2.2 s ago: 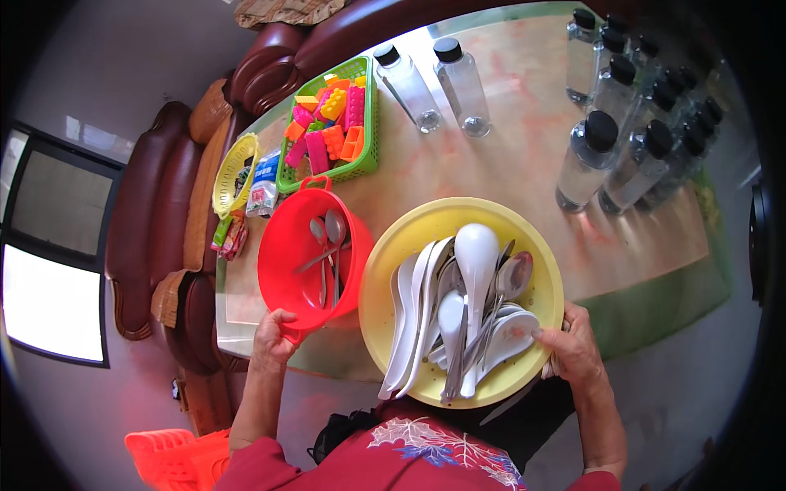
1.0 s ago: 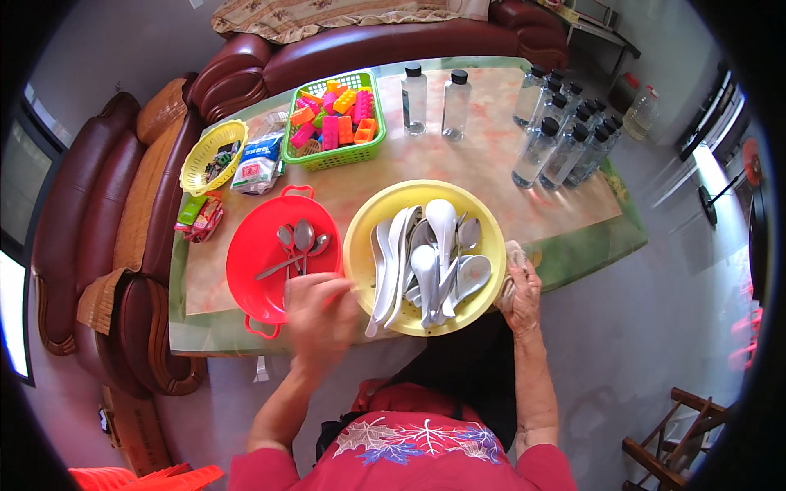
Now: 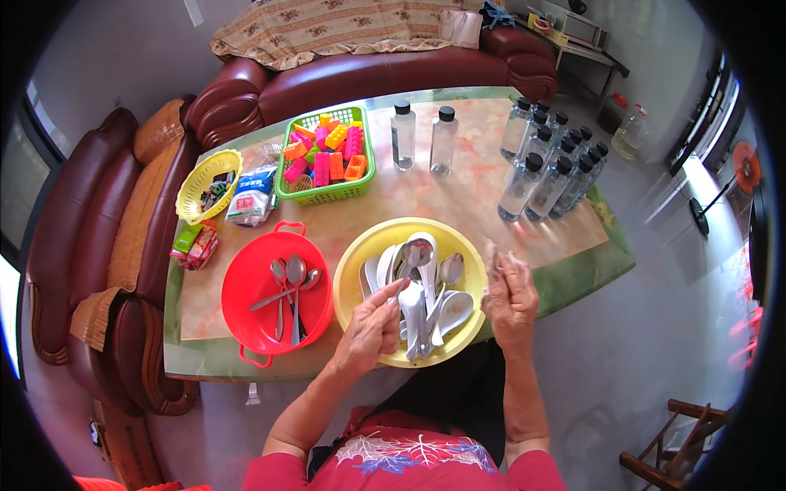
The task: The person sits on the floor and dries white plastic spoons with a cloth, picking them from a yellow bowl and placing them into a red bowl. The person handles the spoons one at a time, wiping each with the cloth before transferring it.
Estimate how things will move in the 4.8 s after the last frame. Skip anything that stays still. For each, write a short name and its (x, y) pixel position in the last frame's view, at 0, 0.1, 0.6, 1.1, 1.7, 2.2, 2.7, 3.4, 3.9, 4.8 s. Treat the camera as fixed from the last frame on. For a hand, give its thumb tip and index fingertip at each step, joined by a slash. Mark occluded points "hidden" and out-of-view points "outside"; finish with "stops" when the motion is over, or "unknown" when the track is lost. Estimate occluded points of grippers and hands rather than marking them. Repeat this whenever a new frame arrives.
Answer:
beige striped cloth: (496, 273) (462, 264) (422, 293) (397, 319) (421, 287) (436, 301) (447, 316) (440, 321) (422, 299) (440, 300)
small metal spoon: (408, 273) (411, 285) (407, 306) (401, 306) (396, 316) (416, 325) (430, 337) (422, 334) (410, 323) (375, 321)
left hand: (396, 302)/(408, 284) (398, 317)/(407, 291) (398, 334)/(406, 309) (387, 329)/(400, 314) (385, 340)/(385, 321) (406, 360)/(415, 329) (420, 370)/(426, 341) (412, 352)/(422, 341) (399, 347)/(406, 344) (369, 342)/(380, 319)
right hand: (493, 275)/(497, 255) (456, 276)/(459, 251) (414, 310)/(409, 284) (400, 340)/(385, 315) (419, 308)/(408, 292) (435, 320)/(430, 302) (455, 314)/(445, 293) (451, 339)/(460, 308) (428, 287)/(430, 270) (443, 308)/(449, 280)

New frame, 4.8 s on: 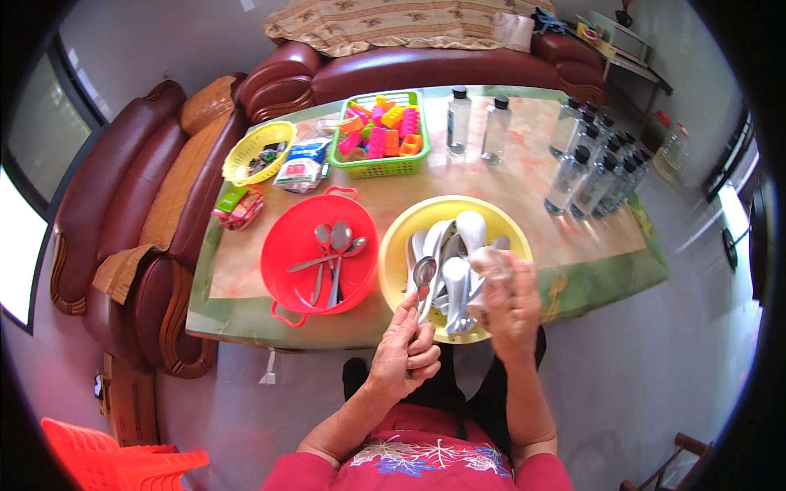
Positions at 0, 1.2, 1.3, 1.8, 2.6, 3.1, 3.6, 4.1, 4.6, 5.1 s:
beige striped cloth: (489, 273) (445, 284) (444, 291) (439, 360) (535, 293) (529, 281) (529, 298) (520, 306) (510, 275) (471, 254)
small metal spoon: (419, 292) (438, 301) (446, 298) (378, 252) (327, 263) stops
large metal spoon: hidden hidden hidden (483, 276) (483, 276) (483, 276) (466, 269) (418, 272) (450, 274) (452, 291)
left hand: (410, 311)/(425, 290) (425, 296)/(446, 293) (416, 287)/(445, 286) (378, 272)/(385, 259) (423, 287)/(417, 267) (466, 311)/(452, 288) (442, 281)/(434, 265) (413, 281)/(405, 273) (438, 295)/(448, 300) (443, 319)/(449, 311)
right hand: (492, 281)/(500, 254) (447, 303)/(448, 279) (444, 309)/(445, 288) (446, 362)/(442, 347) (537, 290)/(542, 277) (531, 281)/(533, 268) (535, 295)/(536, 286) (526, 302)/(530, 290) (515, 284)/(523, 267) (470, 246)/(472, 234)

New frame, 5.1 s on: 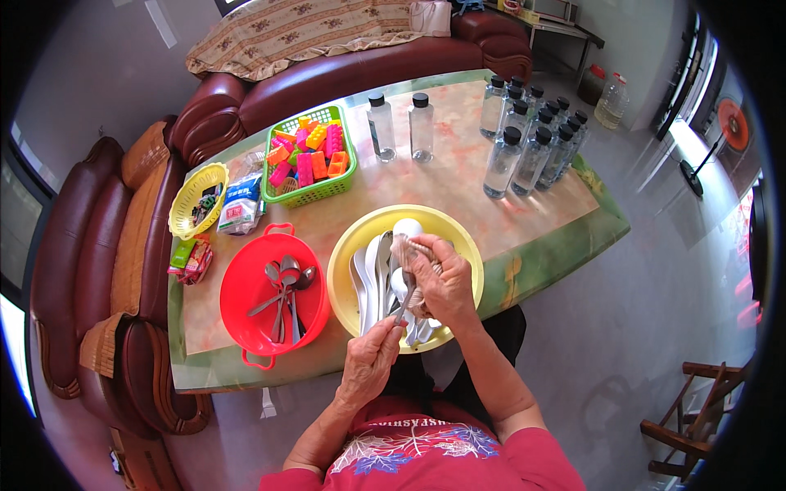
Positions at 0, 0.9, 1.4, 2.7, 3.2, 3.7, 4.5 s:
beige striped cloth: (414, 264) (420, 271) (391, 302) (416, 301) (431, 295) (395, 303) (384, 345)
large metal spoon: (404, 302) (400, 324) (398, 319) (417, 308) (403, 306) (378, 301) (344, 313)
left hand: (401, 332)/(406, 323) (407, 325)/(409, 293) (399, 323)/(410, 309) (418, 319)/(422, 333) (394, 301)/(390, 264) (360, 280)/(373, 257) (303, 277)/(318, 272)
right hand: (411, 257)/(410, 244) (414, 282)/(419, 269) (400, 314)/(398, 304) (423, 287)/(407, 277) (410, 295)/(410, 280) (379, 312)/(386, 296) (378, 353)/(380, 337)

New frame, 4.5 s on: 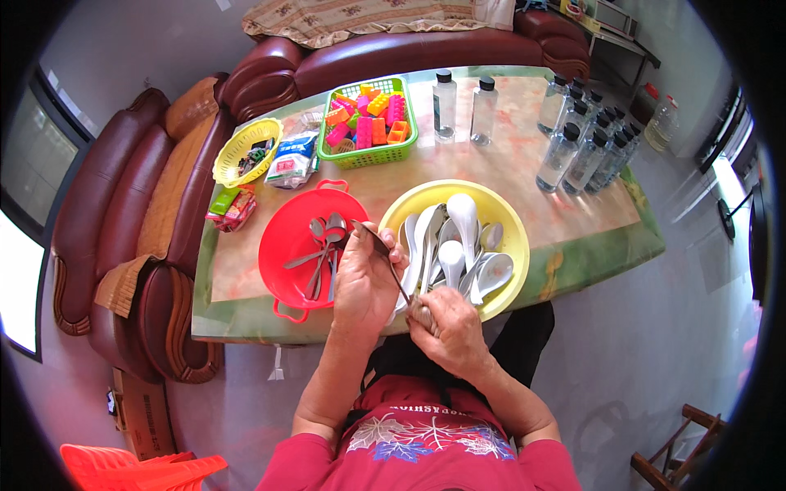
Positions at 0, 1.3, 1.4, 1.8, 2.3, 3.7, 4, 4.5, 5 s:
beige striped cloth: (424, 314) (421, 276) (418, 286) (434, 326) (431, 323) (531, 301) (526, 303) (538, 305) (502, 262)
large metal spoon: (393, 273) (413, 283) (411, 283) (399, 294) (414, 271) (333, 248) (331, 255) stops
large metal spoon: (476, 260) (476, 260) (476, 260) (476, 260) (476, 260) (476, 260) (476, 260) (467, 240) (474, 291)
left hand: (357, 230)/(374, 227) (398, 253)/(442, 244) (385, 246)/(433, 240) (354, 238)/(383, 245) (415, 282)/(418, 267) (337, 242)/(336, 232) (448, 279)/(430, 274) (452, 259)/(445, 272) (460, 327)/(455, 333)
right hand: (415, 322)/(422, 305) (422, 296)/(427, 262) (419, 310)/(424, 276) (425, 343)/(437, 330) (423, 335)/(434, 329) (534, 296)/(543, 284) (530, 298)/(538, 287) (544, 297)/(549, 288) (493, 256)/(500, 240)

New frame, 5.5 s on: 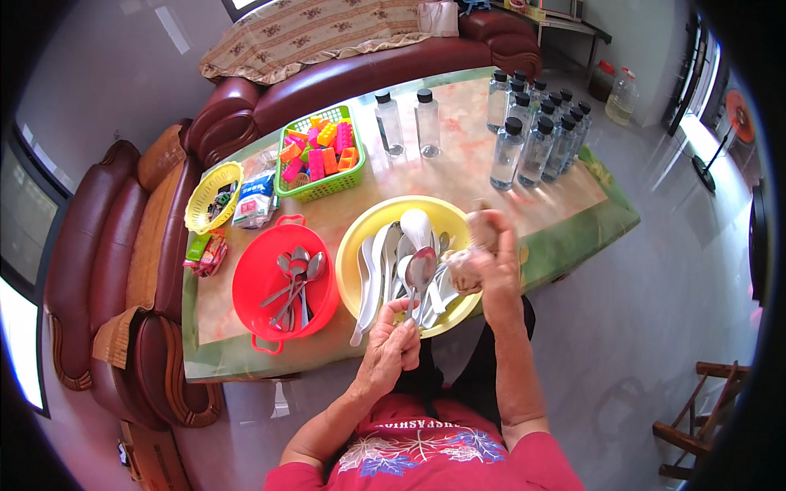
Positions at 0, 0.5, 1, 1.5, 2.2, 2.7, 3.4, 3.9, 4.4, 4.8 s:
beige striped cloth: (474, 254) (433, 253) (405, 265) (407, 275) (404, 269) (408, 295) (408, 314) (395, 335) (387, 346) (395, 336)
large metal spoon: (413, 295) (412, 305) (404, 312) (402, 309) (405, 308) (391, 284) (413, 309) (407, 330) (374, 339) (378, 324)
left hand: (415, 322)/(418, 307) (412, 323)/(417, 310) (404, 324)/(411, 312) (404, 319)/(401, 305) (406, 323)/(400, 313) (393, 310)/(393, 310) (374, 373)/(376, 357) outside (363, 320)/(359, 304) (359, 314)/(358, 301)
right hand: (465, 257)/(474, 223) (433, 270)/(432, 253) (412, 285)/(409, 268) (415, 296)/(411, 276) (422, 281)/(417, 264) (412, 269)/(402, 259) (408, 317)/(395, 305) (393, 343)/(379, 329) (382, 353)/(378, 343) (383, 343)/(386, 339)

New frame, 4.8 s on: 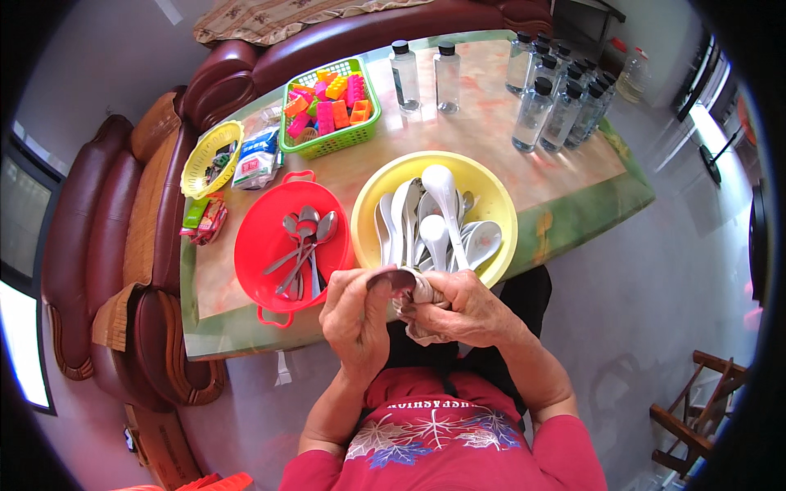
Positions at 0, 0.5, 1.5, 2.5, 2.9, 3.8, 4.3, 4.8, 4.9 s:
beige striped cloth: (422, 304) (454, 336) (434, 320) (421, 273) (512, 231) (520, 212) (477, 237) (433, 268) (440, 253)
large metal spoon: (405, 292) (401, 292) (401, 272) (416, 315) (410, 299) (442, 303) (447, 308) (423, 316) (421, 313)
left hand: (385, 280)/(383, 266) (368, 264)/(376, 269) (401, 279)/(413, 281) (425, 300)/(434, 311) (412, 303)/(424, 313) (440, 319)/(450, 327) (448, 318)/(438, 286) (426, 302)/(439, 290) (426, 302)/(435, 304)
right hand: (411, 313)/(412, 308) (450, 341)/(457, 333) (426, 331)/(430, 320) (431, 289)/(426, 277) (525, 242)/(514, 204) (516, 218)/(510, 200) (474, 240)/(473, 220) (439, 287)/(441, 261) (440, 272)/(448, 246)

